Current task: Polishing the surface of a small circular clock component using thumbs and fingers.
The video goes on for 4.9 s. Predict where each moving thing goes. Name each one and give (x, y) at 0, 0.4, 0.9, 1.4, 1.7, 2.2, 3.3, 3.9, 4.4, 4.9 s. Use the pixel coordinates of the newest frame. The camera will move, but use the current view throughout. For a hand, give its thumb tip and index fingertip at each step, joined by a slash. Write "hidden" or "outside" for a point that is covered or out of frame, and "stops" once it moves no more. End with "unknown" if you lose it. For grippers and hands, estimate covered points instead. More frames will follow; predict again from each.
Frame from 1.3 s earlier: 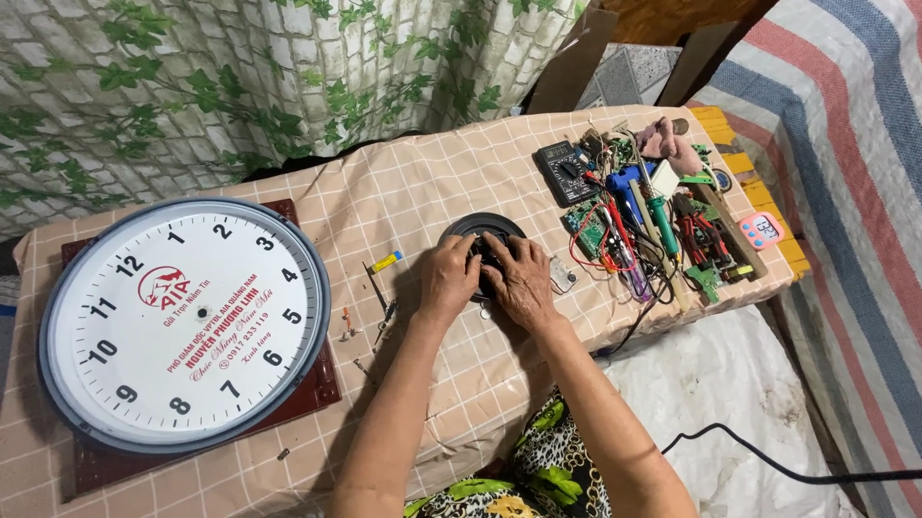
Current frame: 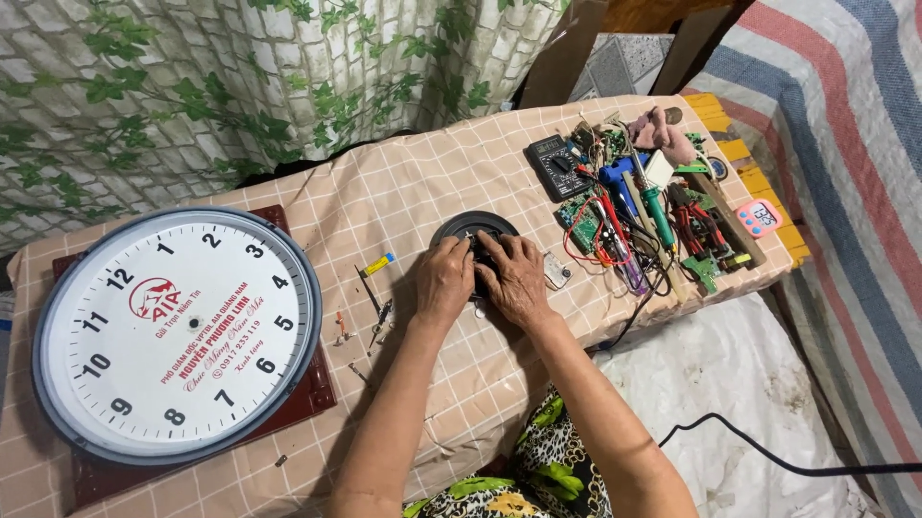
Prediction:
right hand: (475, 267)/(482, 234) (480, 266)/(501, 221) (487, 269)/(497, 237) (488, 268)/(497, 234) (488, 268)/(497, 234) (486, 268)/(499, 231) (488, 269)/(502, 233) (489, 268)/(499, 234) stops

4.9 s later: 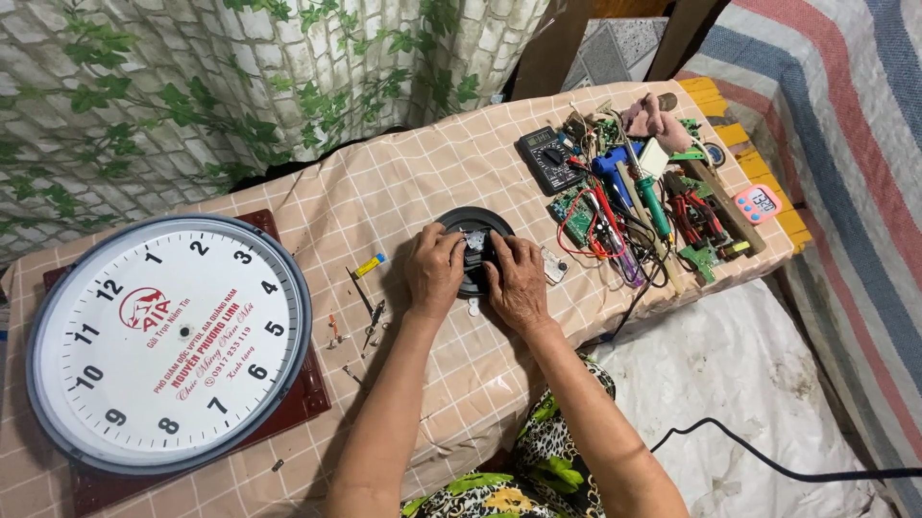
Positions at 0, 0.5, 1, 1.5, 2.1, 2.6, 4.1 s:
left hand: (465, 243)/(461, 237) (450, 231)/(447, 226) (473, 252)/(469, 247) (466, 247)/(463, 242) (461, 240)/(460, 235) (465, 238)/(463, 234) (461, 264)/(454, 226)
right hand: (486, 262)/(492, 231) (486, 261)/(495, 230) (492, 260)/(494, 233) (489, 261)/(489, 236) (485, 262)/(488, 234) (485, 251)/(478, 232) (469, 255)/(472, 239)

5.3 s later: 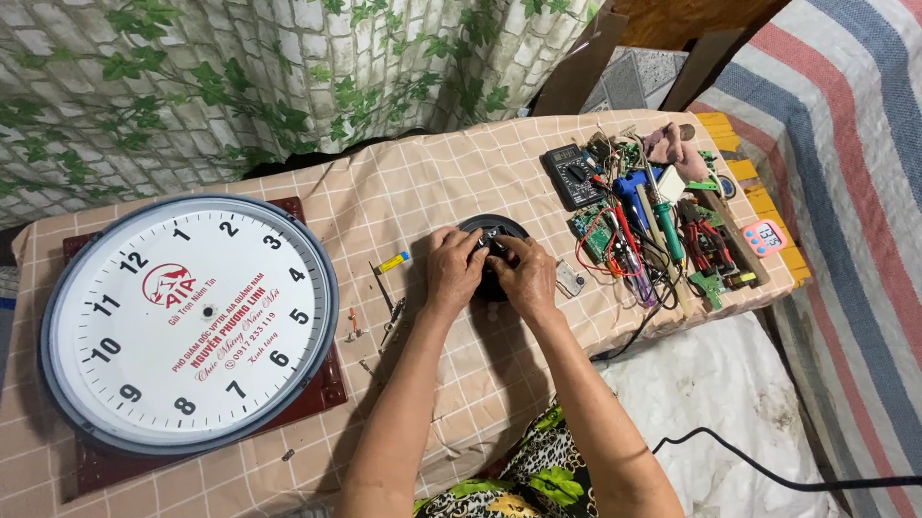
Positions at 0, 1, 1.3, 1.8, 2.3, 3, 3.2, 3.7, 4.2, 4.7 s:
left hand: (486, 247)/(482, 229) (487, 247)/(482, 230) (488, 247)/(481, 230) (487, 245)/(481, 230) (488, 247)/(481, 228) (492, 246)/(481, 224) (503, 266)/(481, 224) (494, 268)/(478, 230) stops
right hand: (491, 261)/(496, 241) (494, 255)/(500, 240) (494, 259)/(497, 243) (516, 263)/(517, 247) (502, 259)/(505, 256) (519, 255)/(521, 241) (518, 261)/(517, 246) (511, 261)/(510, 241) (506, 253)/(501, 235) (506, 253)/(498, 237)

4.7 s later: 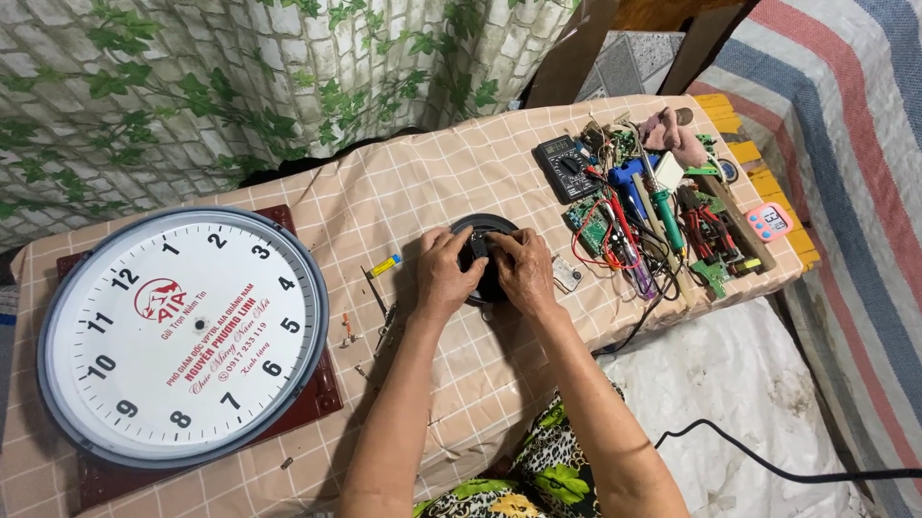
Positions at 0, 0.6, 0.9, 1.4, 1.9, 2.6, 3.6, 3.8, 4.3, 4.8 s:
left hand: (485, 262)/(470, 230) (476, 270)/(467, 226) (474, 269)/(469, 229) (473, 249)/(476, 236) (469, 245)/(465, 223) (480, 263)/(472, 228) (472, 264)/(472, 229) (473, 265)/(472, 229) (472, 261)/(474, 229) (473, 249)/(475, 229)
right hand: (497, 252)/(488, 237) (484, 261)/(490, 246) (485, 261)/(490, 245) (492, 258)/(486, 238) (491, 258)/(497, 243) (501, 243)/(495, 227) (481, 261)/(491, 252) (480, 261)/(492, 254) (482, 262)/(494, 253) (482, 278)/(492, 265)

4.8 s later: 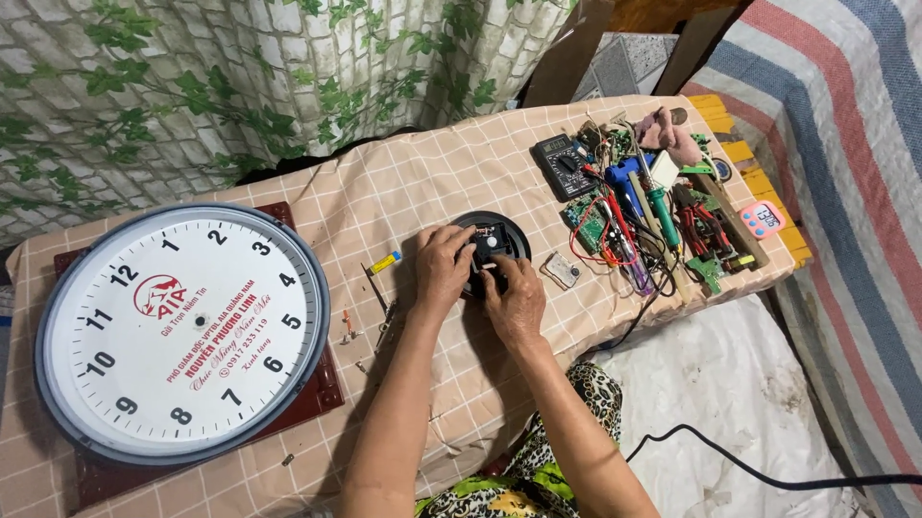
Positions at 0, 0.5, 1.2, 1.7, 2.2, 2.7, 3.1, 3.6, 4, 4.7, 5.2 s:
left hand: (473, 245)/(475, 225) (476, 243)/(478, 228) (491, 259)/(485, 231) (492, 259)/(482, 232) (489, 259)/(480, 235) (487, 259)/(479, 237) (488, 258)/(481, 235) (485, 251)/(479, 230) stops
right hand: (483, 274)/(492, 261) (497, 267)/(513, 242) (502, 269)/(507, 246) (505, 270)/(507, 244) (503, 274)/(497, 250) (504, 276)/(497, 250) (502, 275)/(499, 250) (521, 288)/(524, 271) (488, 318)/(497, 307) stops

